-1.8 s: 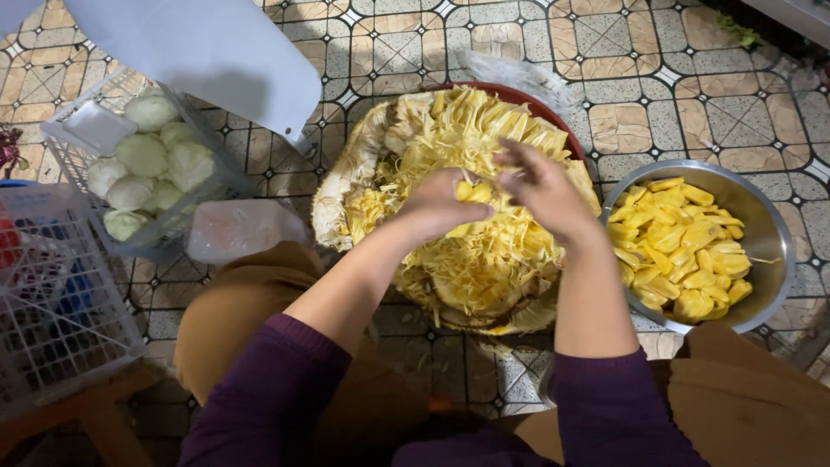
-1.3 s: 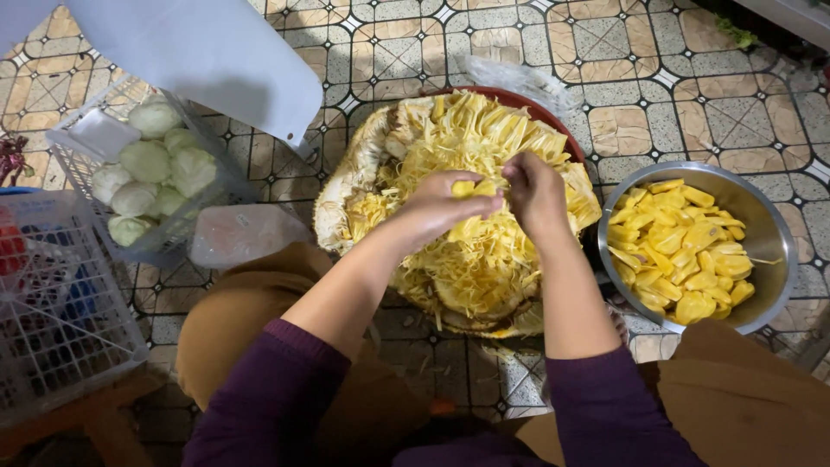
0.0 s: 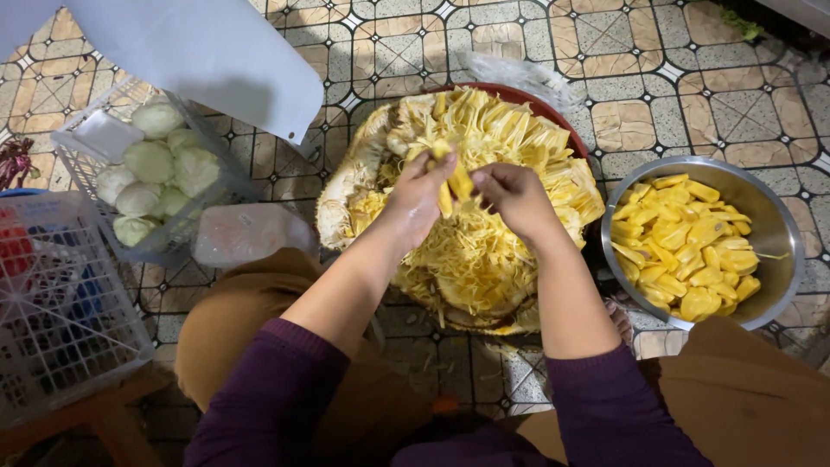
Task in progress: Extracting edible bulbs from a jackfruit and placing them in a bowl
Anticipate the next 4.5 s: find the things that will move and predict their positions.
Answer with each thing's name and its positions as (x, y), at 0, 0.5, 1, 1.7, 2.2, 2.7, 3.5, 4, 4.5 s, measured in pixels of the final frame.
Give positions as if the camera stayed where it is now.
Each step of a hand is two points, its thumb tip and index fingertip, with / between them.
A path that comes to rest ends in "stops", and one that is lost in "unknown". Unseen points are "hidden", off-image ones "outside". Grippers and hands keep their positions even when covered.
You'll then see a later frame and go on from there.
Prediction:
yellow jackfruit bulbs: (453, 178) (446, 158) (449, 163) (457, 207) (530, 204) hidden hidden hidden hidden
left hand: (455, 151)/(456, 153) (442, 147)/(441, 142) (440, 141)/(445, 141) (482, 180)/(474, 184) (529, 171)/(525, 175) (505, 172)/(507, 168) (433, 132)/(441, 131) (327, 173)/(331, 166) (272, 232)/(270, 222)
right hand: (478, 176)/(471, 181) (464, 177)/(468, 172) (473, 173)/(471, 175) (541, 179)/(532, 173) (524, 193)/(534, 174) (570, 234)/(539, 226) (480, 253)/(494, 246) (476, 247)/(485, 249) (497, 244)/(501, 250)

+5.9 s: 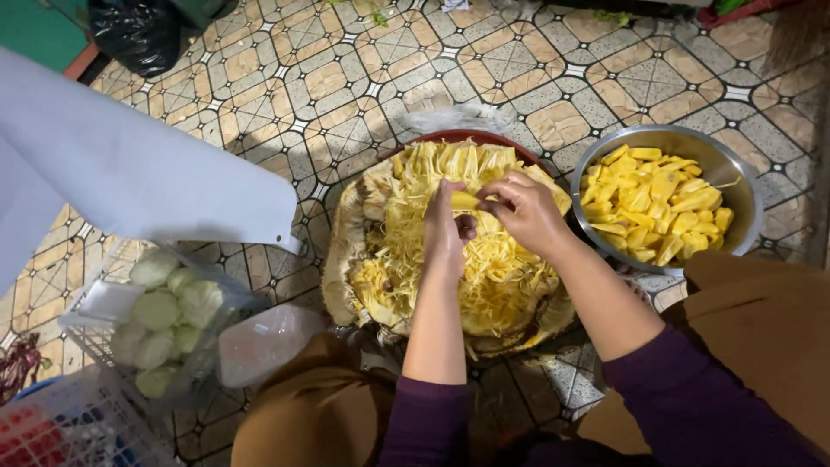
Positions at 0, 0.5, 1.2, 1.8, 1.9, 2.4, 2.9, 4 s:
yellow jackfruit bulb: (464, 201) (475, 182) (481, 188) (483, 197) (483, 197) (461, 233) hidden hidden
left hand: (443, 183)/(464, 188) (453, 177)/(462, 161) (472, 182)/(467, 170) (473, 191)/(471, 178) (475, 192)/(477, 176) (457, 214)/(482, 203) (456, 205)/(463, 211) (502, 284)/(501, 274)
right hand: (481, 205)/(480, 194) (491, 186)/(490, 187) (494, 196)/(498, 189) (502, 195)/(504, 193) (504, 195)/(504, 192) (567, 164)/(561, 159) (478, 232)/(482, 204) (523, 281)/(515, 267)

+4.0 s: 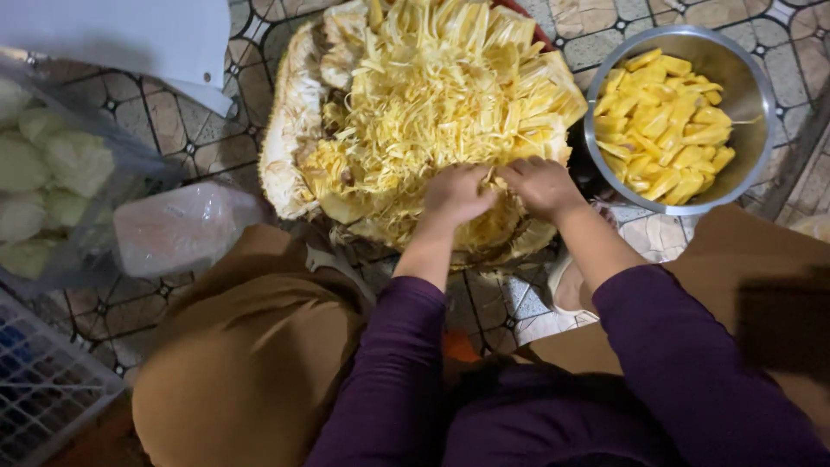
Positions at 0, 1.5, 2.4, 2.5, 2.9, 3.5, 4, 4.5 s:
yellow jackfruit bulb: hidden hidden (587, 39) (592, 65) (574, 34) (530, 37) (560, 40) (582, 64)
left hand: (493, 195)/(490, 182) (490, 204)/(472, 187) (621, 56)/(622, 42) (585, 45)/(592, 50) (599, 32)/(551, 24) (479, 40)/(522, 29) (571, 37)/(572, 28) (557, 36)/(567, 66)
right hand: (509, 192)/(503, 175) (471, 166)/(476, 167) (613, 21)/(605, 37) (635, 14)/(638, 31) outside/(607, 25) (566, 47)/(579, 40) (573, 50)/(572, 22) (567, 71)/(568, 49)

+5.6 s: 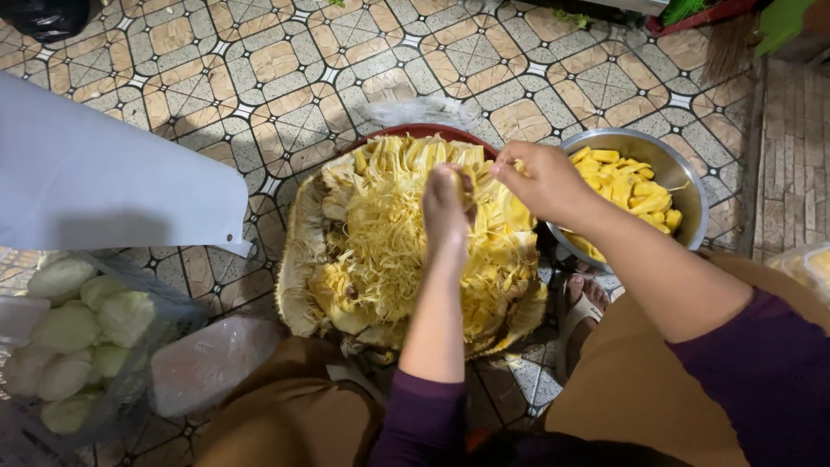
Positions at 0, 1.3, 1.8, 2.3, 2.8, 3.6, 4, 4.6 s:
yellow jackfruit bulb: (458, 188) (467, 185) (468, 191) (466, 189) (450, 199) (462, 183) (475, 193) (443, 209)
left hand: (440, 170)/(465, 176) (479, 178)/(474, 169) (466, 181)/(469, 181) (498, 192)/(487, 181) (416, 189)/(464, 186) (440, 172)/(462, 179) (454, 169)/(477, 171) (441, 182)/(469, 169)
right hand: (496, 174)/(496, 172) (486, 192)/(482, 163) (489, 187)/(487, 184) (501, 182)/(494, 187) (523, 150)/(514, 150) (480, 183)/(478, 185) (491, 181)/(484, 193) (572, 104)/(564, 118)

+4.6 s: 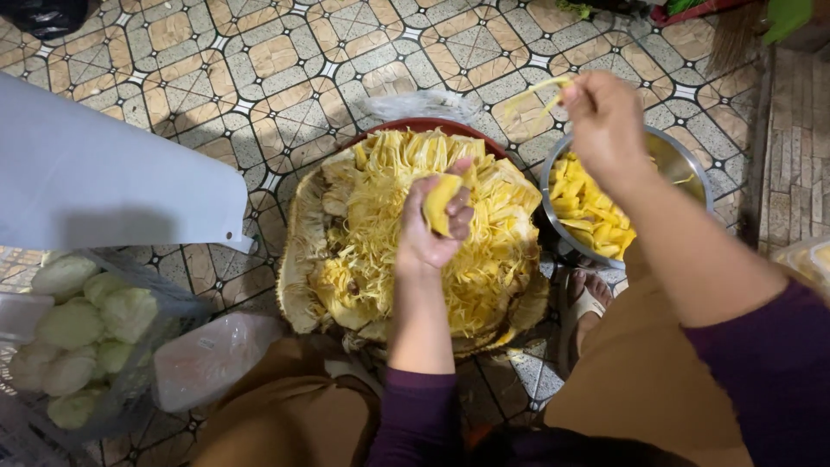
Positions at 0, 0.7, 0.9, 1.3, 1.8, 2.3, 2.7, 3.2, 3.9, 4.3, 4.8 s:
yellow jackfruit bulb: (441, 202) (465, 195) (483, 209) (458, 185) (473, 193) (473, 175) hidden hidden (683, 189) stops
left hand: (438, 175)/(467, 162) (454, 164)/(454, 174) (472, 193)/(479, 180) (443, 200)/(426, 166) (485, 183)/(484, 177) (466, 180)/(466, 154) (498, 172)/(500, 154) (432, 230)/(410, 191) (435, 263)/(435, 255) (437, 276)/(439, 254) (432, 257)/(435, 251)
right hand: (571, 95)/(563, 109) (485, 162)/(495, 156) (527, 123)/(537, 122) (481, 179)/(480, 169) (521, 121)/(516, 137) (477, 157)/(465, 168) (498, 215)/(485, 188) (607, 216)/(644, 190) (468, 283)/(454, 260) (454, 273)/(451, 267) (453, 266)/(463, 267)

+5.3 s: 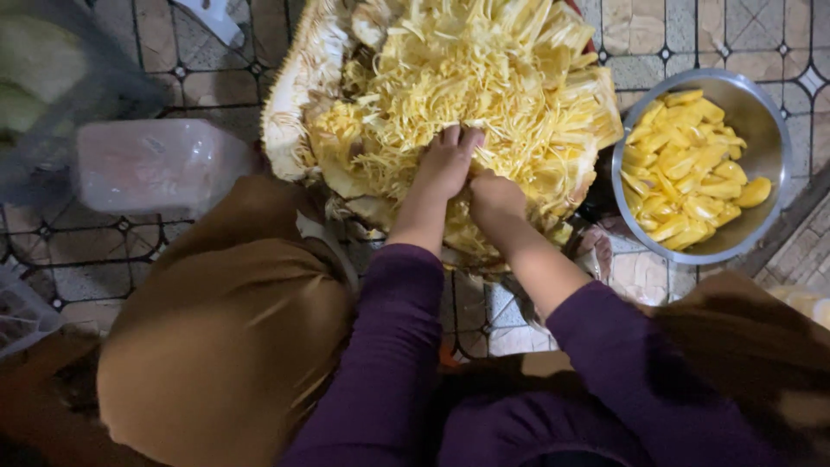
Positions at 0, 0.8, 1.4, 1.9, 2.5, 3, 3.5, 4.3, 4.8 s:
yellow jackfruit bulb: hidden (491, 186) (673, 114) (726, 57) (655, 76) (652, 99) (622, 127) (605, 84) (641, 149)
left hand: (467, 157)/(477, 144) (457, 166)/(474, 140) (501, 162)/(489, 139) (702, 27)/(730, 15) (667, 15)/outside (678, 23)/(654, 43) (658, 47)/(634, 94) outside/(606, 47) (679, 86)/(675, 100)
right hand: (473, 183)/(484, 185) (489, 201)/(494, 190) (653, 126)/(662, 104) (747, 62)/(768, 50) outside/(774, 41) (678, 91)/(671, 37) (660, 107)/(636, 86) (644, 93)/(631, 78) (752, 51)/(727, 45)

